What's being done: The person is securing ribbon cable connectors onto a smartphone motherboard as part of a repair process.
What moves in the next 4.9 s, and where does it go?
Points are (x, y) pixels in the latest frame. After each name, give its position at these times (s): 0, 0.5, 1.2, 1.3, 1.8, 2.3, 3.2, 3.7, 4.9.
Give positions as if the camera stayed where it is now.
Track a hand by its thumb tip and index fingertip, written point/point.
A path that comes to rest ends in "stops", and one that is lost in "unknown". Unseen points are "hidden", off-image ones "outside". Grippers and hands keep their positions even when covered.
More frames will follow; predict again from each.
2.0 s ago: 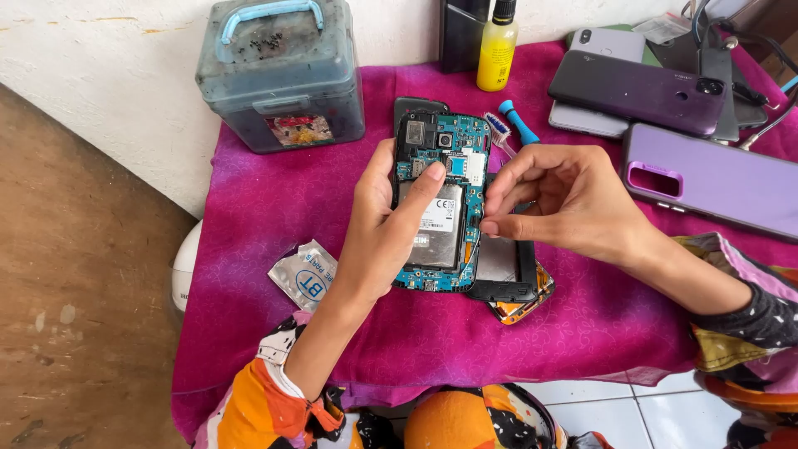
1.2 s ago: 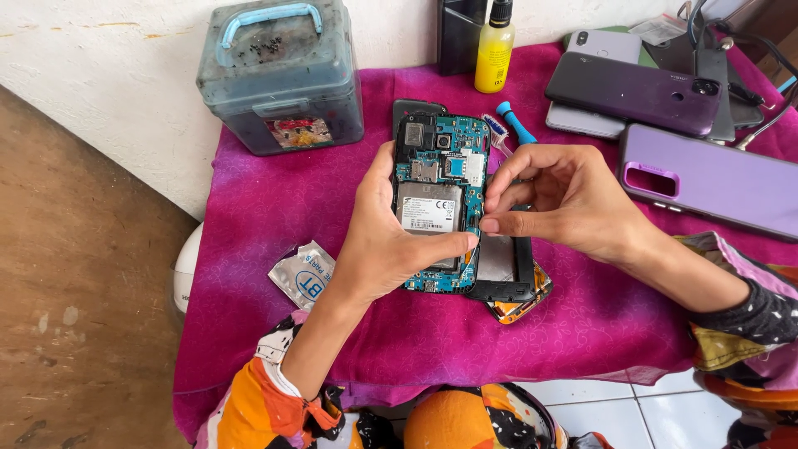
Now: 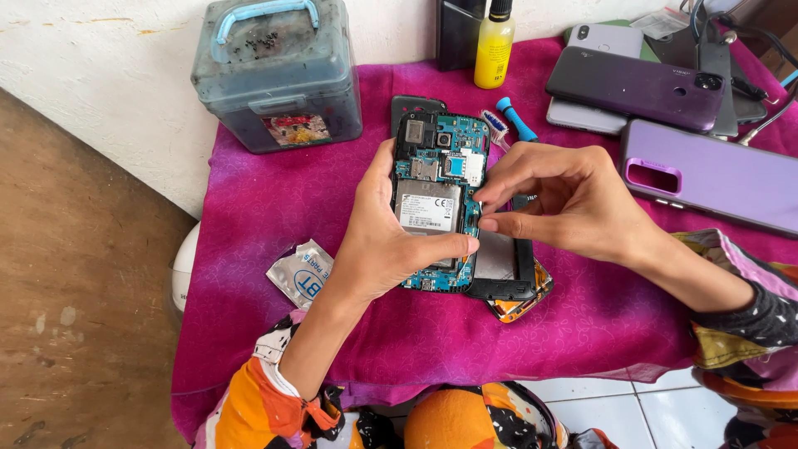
opened smartphone with exposed blue motherboard: (439, 201) (441, 201) (440, 200) (439, 200) (440, 201) (430, 187) (431, 174) (434, 175) (437, 170)
left hand: (479, 241)/(442, 152) (477, 237)/(441, 149) (479, 237)/(442, 152) (477, 237)/(441, 152) (478, 238)/(444, 149) (473, 218)/(425, 144) (481, 241)/(422, 130) (474, 255)/(432, 143) (486, 239)/(440, 138)
right hand: (489, 227)/(479, 198) (487, 219)/(488, 200) (488, 209)/(491, 193) (486, 211)/(491, 196) (487, 222)/(494, 198) (475, 245)/(478, 190) (486, 246)/(483, 176) (498, 234)/(482, 184) (487, 213)/(499, 182)

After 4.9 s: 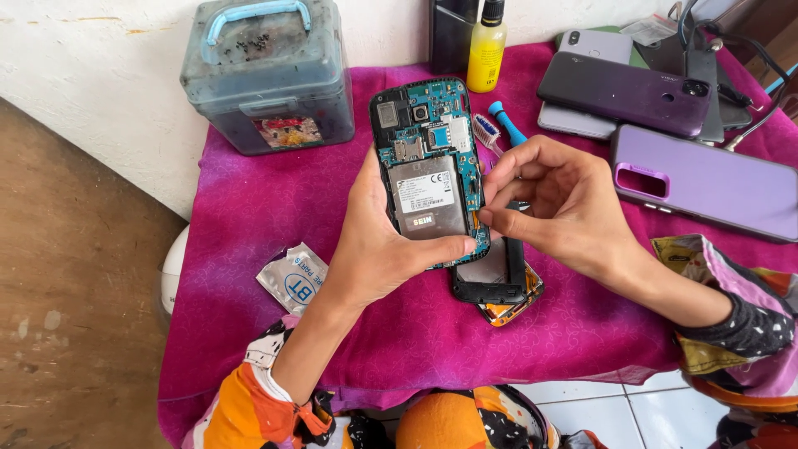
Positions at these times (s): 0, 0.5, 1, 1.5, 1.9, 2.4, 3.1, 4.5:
opened smartphone with exposed blue motherboard: (430, 175) (429, 175) (445, 187) (450, 193) (452, 198) (449, 209) (454, 209) (453, 219)
left hand: (479, 244)/(433, 142) (479, 246)/(434, 141) (480, 259)/(390, 113) (487, 267)/(461, 138) (438, 179)/(405, 108) (441, 184)/(444, 155) (445, 181)/(454, 155) (459, 197)/(483, 180)
right hand: (480, 217)/(493, 186) (485, 220)/(482, 172) (500, 217)/(487, 181) (491, 224)/(499, 166) (493, 230)/(507, 168) (491, 197)/(506, 170) (500, 220)/(516, 171) (490, 214)/(496, 145)

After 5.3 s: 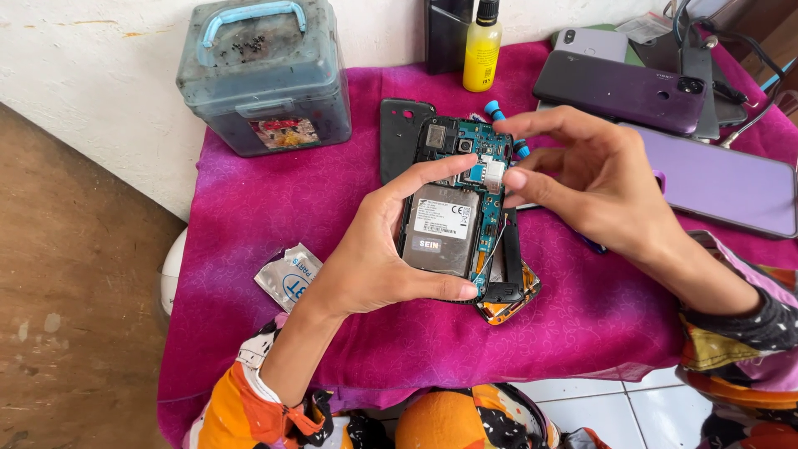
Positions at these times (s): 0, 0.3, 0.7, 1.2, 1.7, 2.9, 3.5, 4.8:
left hand: (476, 293)/(475, 162) (478, 295)/(478, 169) (480, 291)/(477, 170) (482, 291)/(480, 169) (482, 293)/(484, 177) (482, 293)/(488, 233) (478, 291)/(484, 230) (481, 285)/(484, 225)
right hand: (507, 180)/(498, 133) (511, 209)/(501, 160) (512, 236)/(515, 199) (514, 233)/(505, 219) (509, 229)/(505, 218) (526, 232)/(526, 206) (517, 234)/(519, 217) (507, 232)/(519, 224)

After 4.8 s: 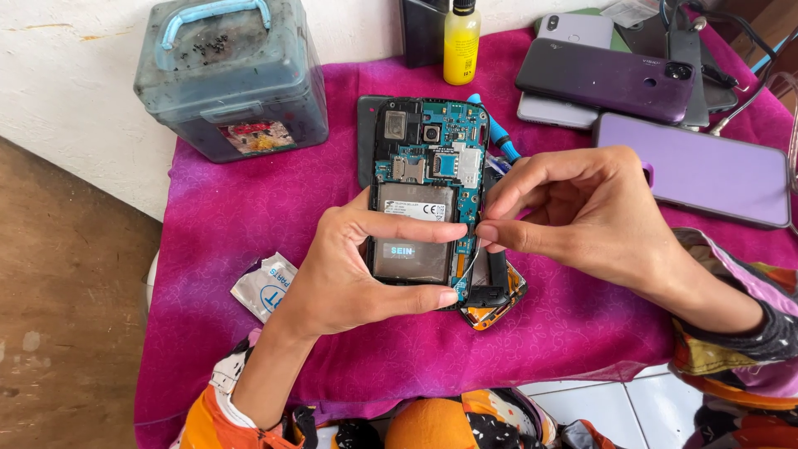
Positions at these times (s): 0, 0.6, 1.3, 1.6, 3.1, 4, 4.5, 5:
opened smartphone with exposed blue motherboard: (425, 203) (423, 202) (424, 200) (426, 202) (418, 196) (410, 184) (413, 186) (417, 186)
left hand: (456, 295)/(457, 231) (456, 295)/(456, 228) (457, 293)/(455, 228) (460, 294)/(458, 229) (458, 287)/(456, 223) (455, 272)/(449, 209) (453, 273)/(451, 214) (458, 276)/(455, 215)
right hand: (482, 236)/(494, 229) (486, 237)/(495, 217) (487, 228)/(493, 215) (487, 231)/(494, 209) (480, 245)/(485, 214) (468, 246)/(470, 210) (483, 227)/(472, 207) (488, 206)/(475, 204)

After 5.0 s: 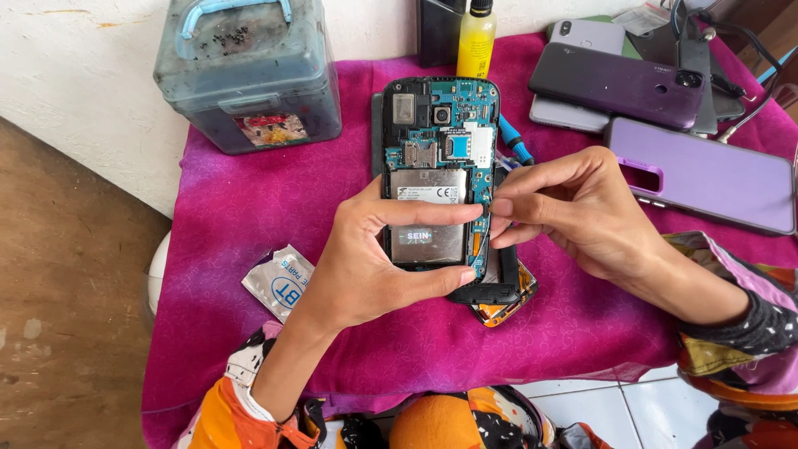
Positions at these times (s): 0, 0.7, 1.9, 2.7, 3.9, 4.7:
opened smartphone with exposed blue motherboard: (436, 182) (438, 181) (447, 174) (449, 170) (444, 172) (438, 175)
left hand: (474, 271)/(474, 211) (474, 268)/(475, 210) (466, 259)/(475, 204) (461, 248)/(474, 201) (468, 252)/(473, 203) (472, 261)/(472, 198)
right hand: (505, 204)/(490, 202) (498, 200)/(489, 203) (494, 201)/(501, 189) (486, 195)/(488, 193) (498, 192)/(495, 194) (501, 206)/(499, 171)

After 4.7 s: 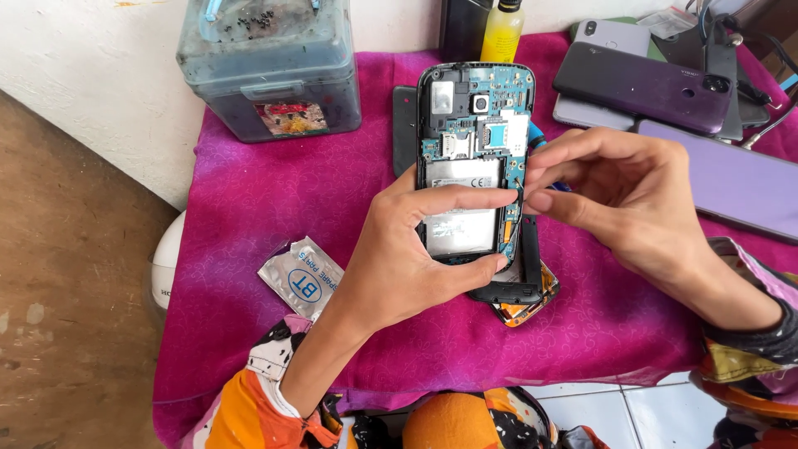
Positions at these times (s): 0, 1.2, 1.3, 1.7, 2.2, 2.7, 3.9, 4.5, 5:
opened smartphone with exposed blue motherboard: (474, 168) (484, 179) (484, 179) (483, 175) (479, 171) (472, 168) (460, 180) stops
left hand: (504, 258)/(509, 192) (495, 263)/(516, 196) (498, 264)/(516, 197) (498, 265)/(515, 193) (500, 262)/(512, 186) (502, 254)/(507, 180) (502, 232)/(494, 183) (498, 230)/(493, 176) (493, 227)/(491, 177)
right hand: (533, 203)/(531, 168) (522, 217)/(523, 159) (521, 217)/(523, 159) (526, 214)/(528, 154) (530, 207)/(523, 146) (521, 218)/(529, 195) (507, 225)/(515, 191) (508, 215)/(513, 205) (507, 214)/(513, 198)

